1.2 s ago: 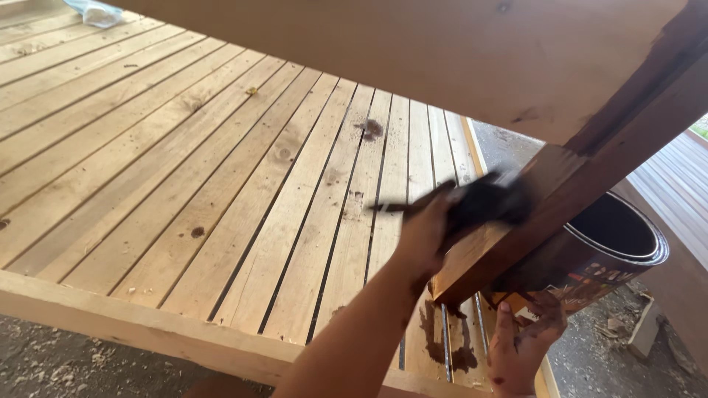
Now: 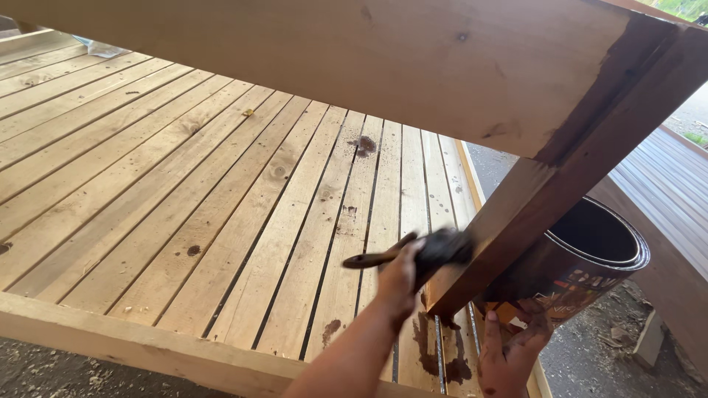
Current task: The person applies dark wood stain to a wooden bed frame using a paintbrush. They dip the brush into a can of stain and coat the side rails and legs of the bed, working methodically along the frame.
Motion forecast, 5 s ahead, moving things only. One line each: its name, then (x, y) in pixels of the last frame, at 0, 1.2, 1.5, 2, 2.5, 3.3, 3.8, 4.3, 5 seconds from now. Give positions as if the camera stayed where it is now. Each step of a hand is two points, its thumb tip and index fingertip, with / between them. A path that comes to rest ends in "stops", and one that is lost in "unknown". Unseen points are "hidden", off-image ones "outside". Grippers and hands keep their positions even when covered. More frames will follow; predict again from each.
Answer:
black paintbrush: (418, 253) (421, 243) (417, 235) (407, 249) (435, 220) (432, 186) (385, 275) (428, 215) (408, 281)
open can of dark wood stain: (570, 265) (576, 258) (568, 264) (568, 272) (569, 284) (561, 278) (561, 279) (570, 272) (576, 272)
left hand: (422, 230)/(431, 233) (421, 219)/(419, 216) (425, 218)/(423, 212) (414, 233)/(417, 221) (424, 217)/(442, 204) (440, 177)/(449, 172) (402, 263)/(404, 257) (447, 200)/(451, 201) (422, 273)/(429, 267)
right hand: (490, 316)/(526, 304) (510, 303)/(542, 295) (510, 305)/(543, 298) (487, 324)/(513, 312) (479, 323)/(506, 311) (479, 321)/(509, 313) (479, 319)/(506, 309) (497, 322)/(526, 313) (500, 320)/(526, 310)

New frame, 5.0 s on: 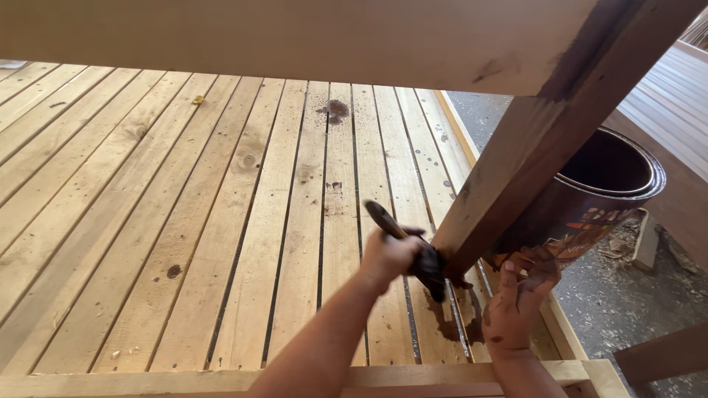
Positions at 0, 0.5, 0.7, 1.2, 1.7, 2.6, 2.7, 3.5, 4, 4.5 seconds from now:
black paintbrush: (409, 248) (417, 256) (401, 219) (404, 237) (416, 260) (444, 136) (431, 166) (429, 137) (414, 251) (420, 135)
left hand: (422, 237)/(428, 228) (432, 250)/(437, 240) (419, 209)/(418, 199) (423, 224)/(425, 211) (431, 251)/(440, 237) (441, 108)/(449, 91) (436, 150)/(438, 140) (428, 115)/(436, 103) (428, 244)/(428, 234) (420, 111)/(434, 102)

